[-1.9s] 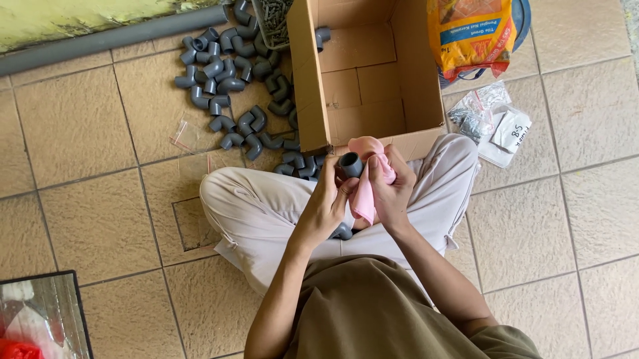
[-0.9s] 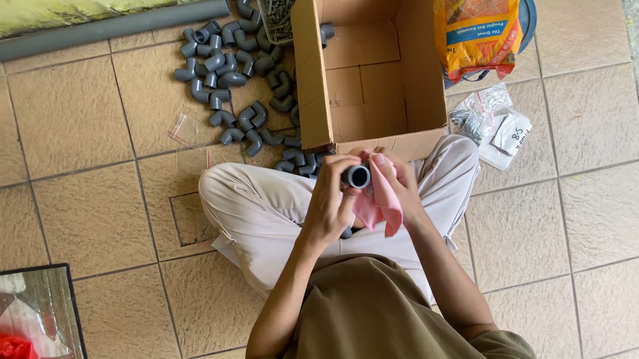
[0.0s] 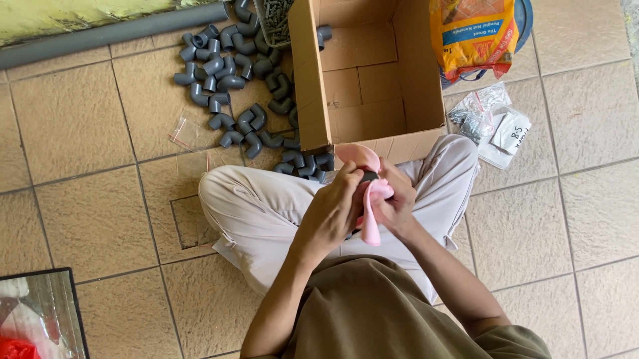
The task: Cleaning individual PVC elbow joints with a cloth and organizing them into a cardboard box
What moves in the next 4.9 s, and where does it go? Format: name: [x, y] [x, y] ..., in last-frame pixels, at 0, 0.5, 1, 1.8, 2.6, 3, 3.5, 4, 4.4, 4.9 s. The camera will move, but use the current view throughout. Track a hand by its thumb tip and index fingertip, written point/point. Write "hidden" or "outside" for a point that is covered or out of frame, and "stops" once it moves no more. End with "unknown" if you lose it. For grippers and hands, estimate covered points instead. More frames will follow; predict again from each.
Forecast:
pink cloth: [371, 191] [370, 201] [374, 196] [381, 167] [381, 197] [376, 171] [376, 194] [387, 196] [389, 185] [385, 205]
gray PVC elbow joint: [366, 179] [362, 181] [357, 183] [369, 180] [357, 176] [359, 184] [363, 184] [364, 178] [353, 166] [357, 173]
left hand: [367, 190]/[365, 174] [354, 177]/[359, 190] [369, 187]/[363, 173] [376, 186]/[374, 168] [355, 183]/[351, 162] [372, 186]/[378, 175] [369, 195]/[361, 173] [375, 187]/[362, 166] [367, 181]/[344, 160] [360, 184]/[355, 149]
right hand: [373, 193]/[373, 190] [360, 186]/[370, 194] [371, 169]/[366, 183] [388, 166]/[389, 184] [374, 169]/[372, 171] [378, 181]/[395, 158] [379, 158]/[366, 173] [370, 146]/[362, 163] [393, 154]/[392, 153] [370, 187]/[365, 167]

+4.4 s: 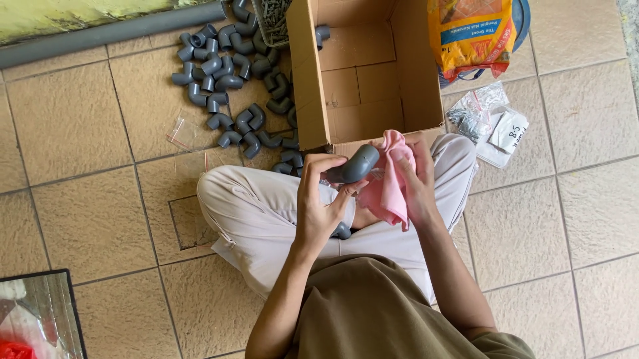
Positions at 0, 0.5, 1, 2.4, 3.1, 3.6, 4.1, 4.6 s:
pink cloth: [389, 184] [386, 205] [390, 175] [386, 179] [379, 199] [385, 199] [386, 206] [384, 168]
gray PVC elbow joint: [354, 166] [357, 173] [364, 177] [357, 174] [353, 166] [377, 171] [384, 173] [362, 148]
left hand: [368, 181]/[346, 160] [361, 184]/[356, 149] [363, 185]/[369, 168] [352, 172]/[350, 162] [341, 169]/[348, 168] [379, 196]/[367, 184] [389, 196]/[386, 180] [363, 169]/[354, 145]
right hand: [394, 154]/[393, 152] [370, 187]/[365, 167] [366, 175]/[383, 159] [362, 183]/[384, 161] [374, 195]/[378, 156] [385, 165]/[378, 154] [382, 172]/[377, 156] [360, 165]/[374, 141]

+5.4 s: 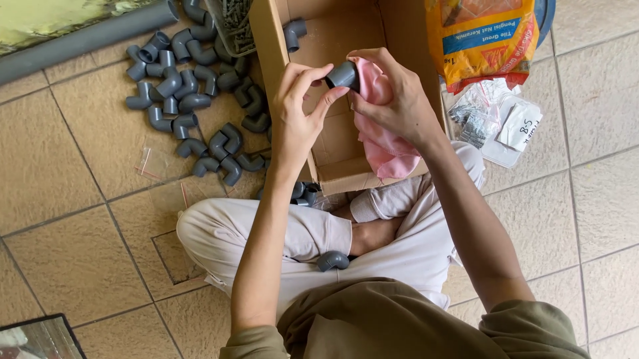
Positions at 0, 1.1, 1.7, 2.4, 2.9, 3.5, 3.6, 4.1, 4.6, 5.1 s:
pink cloth: [381, 130] [340, 65] [337, 73] [360, 197] [265, 252] [298, 159] [291, 158] [264, 180] [302, 291] [369, 310]
gray PVC elbow joint: [343, 76] [313, 30] [310, 38] [320, 21] stops
gray PVC elbow joint: [233, 137] [233, 137] [233, 137] [233, 137] [233, 137] [233, 137] [233, 137] [214, 153] [259, 242] [354, 275]
left hand: [348, 90]/[333, 67] [316, 47]/[305, 43] [316, 44]/[310, 49] [241, 161]/[243, 150] [182, 237]/[175, 220] [236, 169]/[237, 158] [240, 165]/[239, 155] [214, 178]/[211, 171] [253, 267]/[236, 229] [351, 315]/[337, 285]
right hand: [353, 102]/[354, 58] [317, 40]/[329, 27] [305, 54]/[331, 44] [324, 182]/[332, 164] [201, 233]/[201, 207] [247, 153]/[221, 128] [244, 152]/[218, 126] [218, 162]/[223, 148] [274, 259]/[267, 209] [371, 269]/[359, 250]

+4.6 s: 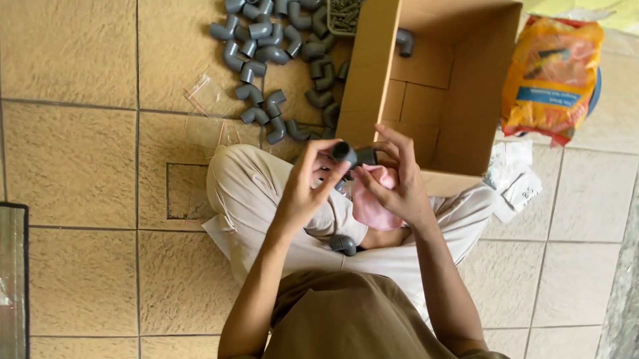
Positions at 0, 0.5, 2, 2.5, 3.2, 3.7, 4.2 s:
pink cloth: [373, 199] [401, 243] [403, 250] [415, 206] [429, 219] [426, 222] [436, 221]
gray PVC elbow joint: [353, 155] [456, 231] [431, 232] [429, 231] [430, 228] [435, 244] [454, 256]
left hand: [348, 168]/[340, 140] [415, 218]/[410, 195] [398, 223]/[404, 196] [392, 217]/[388, 192] [396, 216]/[390, 190] [408, 233]/[413, 213] [418, 248]/[425, 214]
right hand: [357, 173]/[379, 128] [416, 208]/[408, 194] [394, 226]/[409, 200] [441, 228]/[447, 214] [460, 230]/[477, 230] [443, 238]/[426, 223] [433, 236]/[455, 193]

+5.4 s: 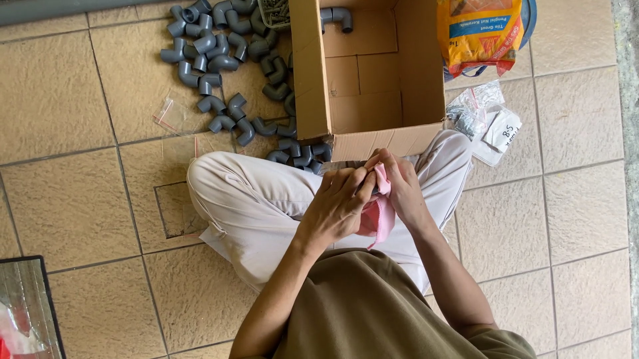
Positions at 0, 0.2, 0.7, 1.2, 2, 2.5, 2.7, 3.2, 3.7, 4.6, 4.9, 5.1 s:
pink cloth: [379, 207] [368, 164] [381, 207] [386, 145] [378, 142] [362, 163] [375, 148] [379, 192] [377, 161] [364, 140] [390, 143] [389, 154]
gray PVC elbow joint: [373, 187] [369, 182] [380, 181] [366, 183] [356, 171] [362, 170] [362, 173] [369, 177] [358, 167] [363, 173] [367, 176] [371, 181]
left hand: [364, 193]/[384, 171] [379, 191]/[378, 171] [376, 186]/[385, 166] [377, 188]/[383, 186] [365, 175]/[364, 165] [370, 178]/[367, 161] [356, 171]/[360, 161] [376, 188]/[363, 153] [354, 171]/[361, 164] [362, 178]/[359, 162] [367, 184]/[364, 162] [370, 190]/[366, 167]
right hand: [383, 150]/[364, 173] [399, 173]/[372, 166] [383, 149]/[369, 167] [382, 193]/[381, 182] [370, 198]/[370, 180] [387, 178]/[370, 179] [364, 195]/[369, 185] [384, 158]/[367, 168] [364, 194]/[398, 171] [410, 168]/[389, 186] [417, 168]/[408, 156] [395, 176]/[392, 156]

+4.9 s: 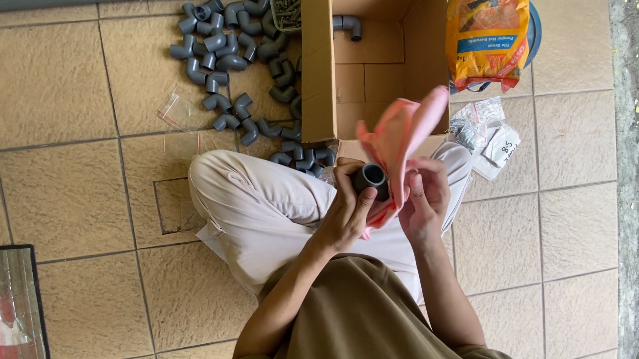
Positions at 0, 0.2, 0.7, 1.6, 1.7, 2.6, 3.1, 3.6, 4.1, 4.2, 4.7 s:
pink cloth: [395, 150] [394, 160] [379, 161] [392, 164] [386, 202] [412, 182] [364, 166] [376, 217] [402, 156] [377, 222] [406, 148]
gray PVC elbow joint: [371, 181] [375, 186] [382, 190] [380, 177] [380, 179] [359, 179] [361, 189] [364, 182] [368, 194] [370, 187] [367, 202]
left hand: [371, 188]/[369, 167] [374, 195]/[371, 171] [386, 206]/[380, 177] [387, 186]/[385, 169] [389, 192]/[385, 167] [367, 179]/[366, 168] [370, 183]/[366, 176] [379, 198]/[376, 171] [373, 186]/[374, 184] [379, 194]/[372, 174] [368, 180]/[367, 189]
right hand: [421, 175]/[413, 163] [399, 181]/[397, 162] [390, 209]/[397, 183] [390, 193]/[385, 188] [390, 165]/[380, 193] [437, 164]/[426, 174] [377, 189]/[376, 190] [384, 158]/[366, 177] [391, 190]/[379, 182] [387, 163]/[368, 184] [380, 196]/[379, 181]

